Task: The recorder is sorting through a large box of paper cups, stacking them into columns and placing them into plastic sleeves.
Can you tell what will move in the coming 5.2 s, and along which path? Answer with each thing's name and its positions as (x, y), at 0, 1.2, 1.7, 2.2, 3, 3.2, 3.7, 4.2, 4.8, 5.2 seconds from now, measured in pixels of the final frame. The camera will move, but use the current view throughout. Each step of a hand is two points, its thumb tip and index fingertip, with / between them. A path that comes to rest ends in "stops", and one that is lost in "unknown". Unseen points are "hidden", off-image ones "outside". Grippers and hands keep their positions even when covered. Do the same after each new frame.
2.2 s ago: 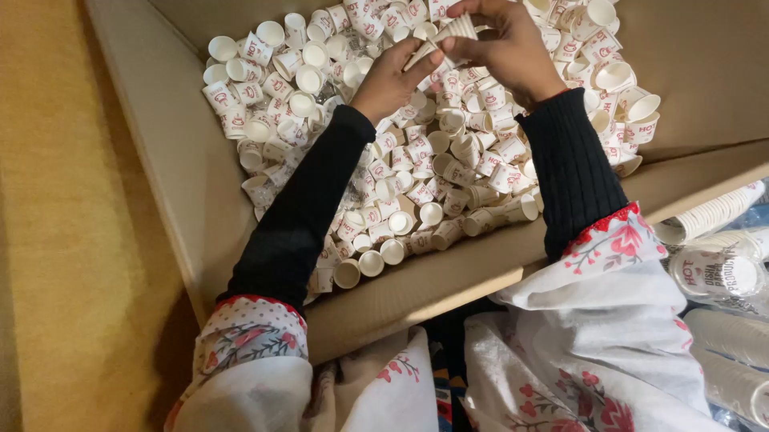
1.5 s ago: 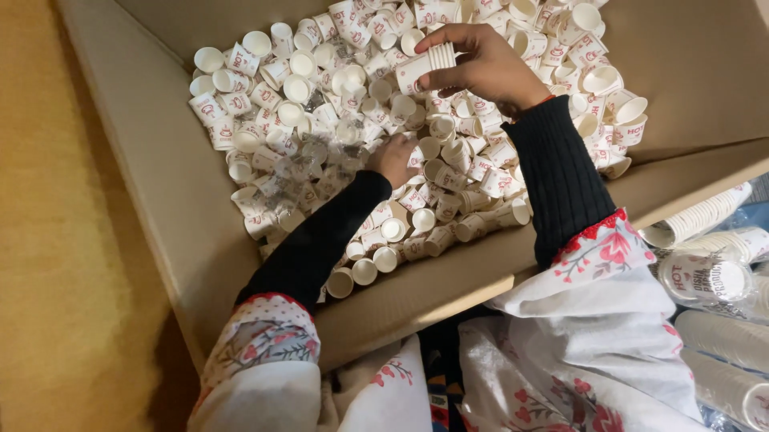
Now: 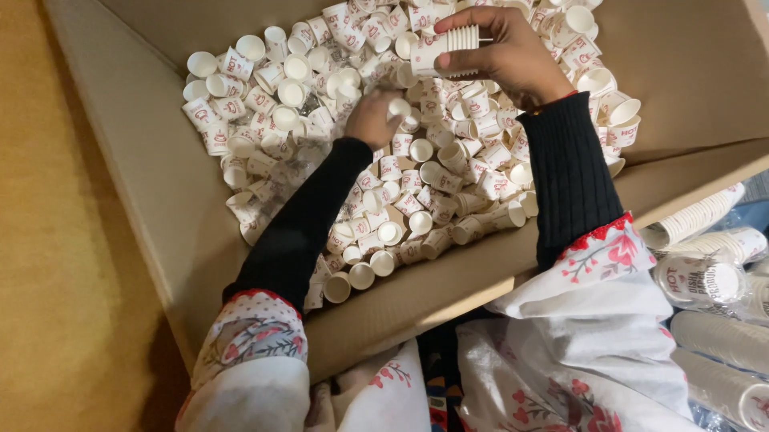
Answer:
tall stack of white paper cups: (445, 53) (431, 73) (443, 48) (448, 55) (441, 57) (435, 66) (441, 60) (434, 70) (450, 43) (453, 39)
white paper cup with red print: hidden hidden hidden hidden hidden hidden (423, 168) (410, 83) hidden hidden
left hand: (401, 117)/(399, 93) (425, 64)/(401, 20) (442, 158)/(435, 149) (428, 117)/(416, 82) (438, 175)/(437, 163) (437, 189)/(446, 181) (432, 173)/(436, 150) (410, 64)/(417, 64) (330, 78)/(319, 50) (311, 103)/(303, 74)
right hand: (444, 62)/(438, 32) (427, 96)/(410, 53) (432, 69)/(437, 34) (439, 80)/(445, 50) (440, 81)/(441, 42) (435, 91)/(436, 54) (439, 85)/(439, 46) (435, 89)/(433, 54) (456, 40)/(461, 16) (460, 37)/(466, 8)

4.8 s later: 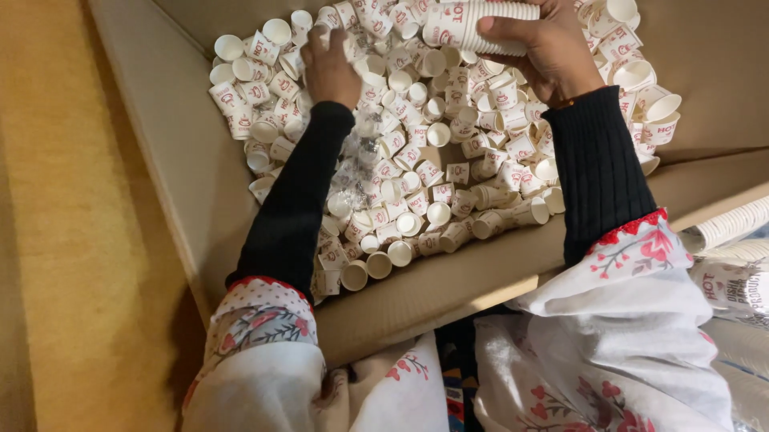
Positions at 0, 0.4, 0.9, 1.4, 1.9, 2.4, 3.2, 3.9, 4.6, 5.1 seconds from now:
tall stack of white paper cups: (481, 26) (484, 22) (471, 45) (472, 48) (472, 57) (489, 33) (480, 33) (478, 35) (467, 39) (476, 19)
white paper cup with red print: hidden hidden hidden hidden (431, 158) (441, 120) (432, 37) hidden hidden hidden
left hand: (352, 62)/(342, 32) (330, 87)/(324, 57) (454, 75)/outside (390, 7)/outside (427, 175)/(438, 171) (445, 132)/(447, 113) (439, 39)/(439, 34) (403, 137)/(401, 139) (404, 36)/(419, 31) (403, 46)/(406, 36)
right hand: (487, 23)/outside (491, 20)/outside (480, 47)/(479, 20) (481, 44)/(478, 23) (480, 55)/(475, 32) (497, 30)/(501, 9) (489, 30)/(488, 11) (488, 34)/(489, 11) (471, 50)/(481, 21) (497, 19)/outside

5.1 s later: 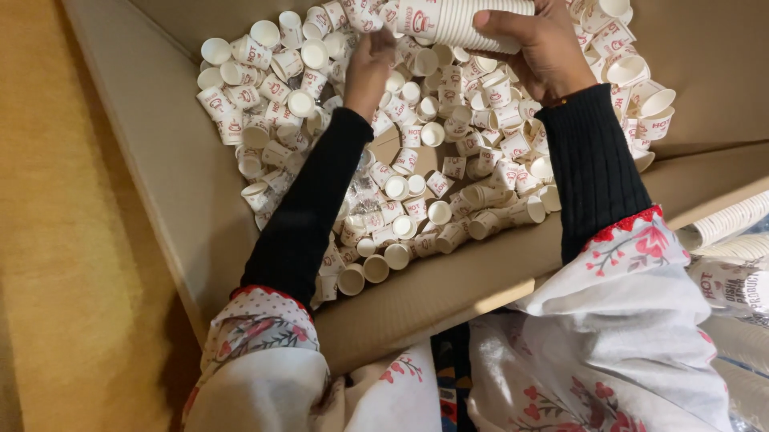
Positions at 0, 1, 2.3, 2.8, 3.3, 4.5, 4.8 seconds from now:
tall stack of white paper cups: (463, 20) (461, 27) (464, 11) (399, 8) (420, 32) (414, 26) (410, 32)
clear plastic sleeve: hidden hidden (395, 63) (410, 64) (407, 91) (379, 56) (373, 57)
left hand: (393, 48)/(396, 38) (372, 52)/(383, 42) (328, 14)/(330, 9) (364, 26)/(365, 25) (367, 39)/(376, 42) (389, 66)/(371, 60) (353, 13)/(376, 42)
right hand: (483, 20)/outside (477, 25)/(478, 1) (494, 5)/outside (430, 12)/outside (413, 59)/outside (405, 49)/outside (397, 60)/outside

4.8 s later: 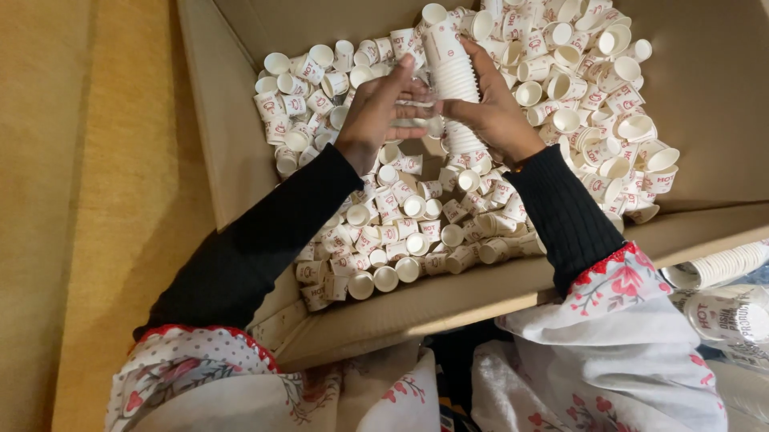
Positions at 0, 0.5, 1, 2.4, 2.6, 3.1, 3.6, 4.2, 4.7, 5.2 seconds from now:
tall stack of white paper cups: (455, 89) (484, 78) (445, 128) (432, 96) (433, 108) (418, 138) (419, 147) (428, 148) (410, 158) (423, 163)
clear plastic sleeve: (421, 106) (413, 110) (401, 128) (417, 112) (422, 121) (412, 142) (415, 146) (428, 144) (411, 154) (423, 159)
left hand: (410, 69)/(424, 93) (382, 92)/(394, 88) (388, 106)/(403, 78) (430, 123)/(432, 65) (427, 127)/(434, 79) (430, 124)/(442, 88) (428, 126)/(441, 93) (430, 101)/(431, 106) (424, 86)/(429, 106) (439, 100)/(429, 114)
right hand: (441, 111)/(454, 40) (474, 94)/(475, 13) (441, 154)/(411, 95) (454, 83)/(470, 73) (440, 95)/(440, 88) (449, 102)/(451, 108) (452, 117)/(451, 106) (459, 90)/(454, 87) (431, 116)/(436, 109) (441, 113)/(441, 83)

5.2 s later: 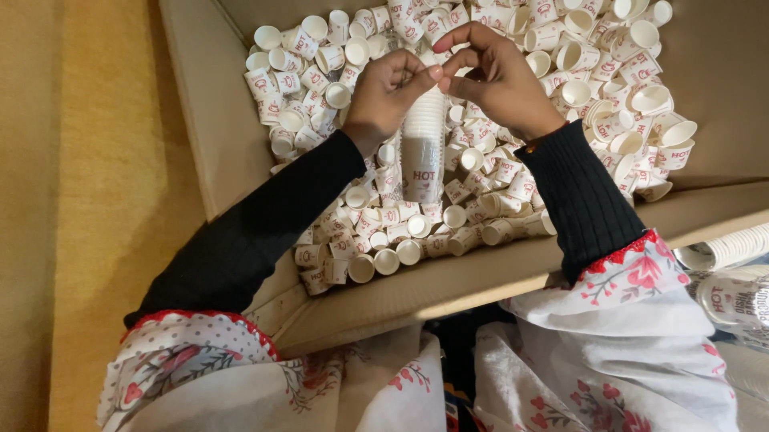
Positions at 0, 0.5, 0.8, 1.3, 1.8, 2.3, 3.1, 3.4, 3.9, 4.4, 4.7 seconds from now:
tall stack of white paper cups: (422, 139) (449, 138) (660, 316) (702, 282) stops
clear plastic sleeve: (422, 134) (446, 138) (660, 316) (702, 282) stops
short stack of white paper cups: hidden hidden hidden hidden hidden hidden (407, 38) (450, 95) (458, 104) (455, 113) (452, 76)
left hand: (439, 70)/(429, 87) (443, 65)/(450, 80) (549, 160)/(552, 165) (512, 170)/(512, 161) (475, 119)/(475, 106) (397, 69)/(391, 64) (403, 28)/(400, 37) (381, 95)/(377, 96) (379, 129)/(382, 118) (386, 117)/(376, 99) (447, 44)/(454, 35)
right hand: (441, 85)/(441, 51) (480, 154)/(451, 89) (595, 274)/(631, 270) (645, 289)/(714, 307) (545, 162)/(552, 155) (396, 186)/(375, 176) (417, 42)/(416, 23) (443, 100)/(464, 90) (452, 125)/(457, 114) (454, 125)/(459, 109) (449, 79)/(452, 66)

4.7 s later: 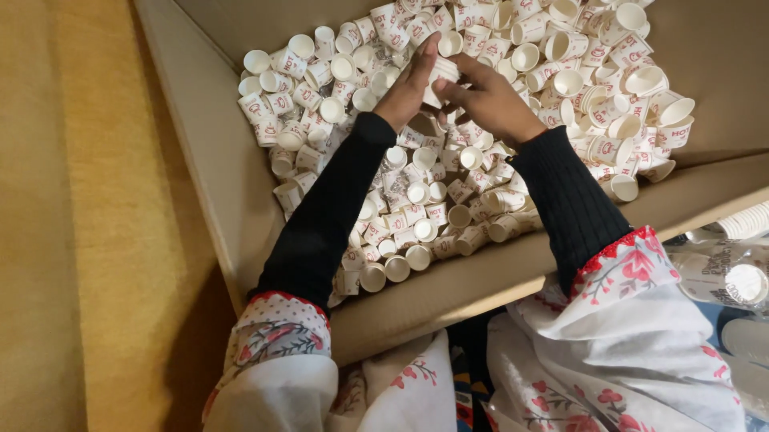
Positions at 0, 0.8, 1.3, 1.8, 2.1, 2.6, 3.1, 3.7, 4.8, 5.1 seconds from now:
short stack of white paper cups: (441, 80) (454, 91) (461, 81) (456, 76) (453, 80) (454, 88) (444, 94) (416, 111) (411, 70) (419, 74)
left hand: (433, 49)/(440, 37) (410, 137)/(398, 134) (465, 51)/(467, 25) (348, 107)/(336, 88) (379, 121)/(382, 117) (400, 144)/(399, 134) (404, 117)/(402, 78) (395, 123)/(375, 83) (427, 109)/(395, 21) (428, 106)/(399, 7)
right hand: (437, 86)/(440, 71) (447, 110)/(466, 68) (454, 106)/(462, 64) (447, 100)/(462, 54) (448, 105)/(457, 57) (452, 110)/(456, 64) (453, 118)/(449, 70) (423, 137)/(405, 87) (419, 82)/(418, 73) (413, 103)/(418, 84)

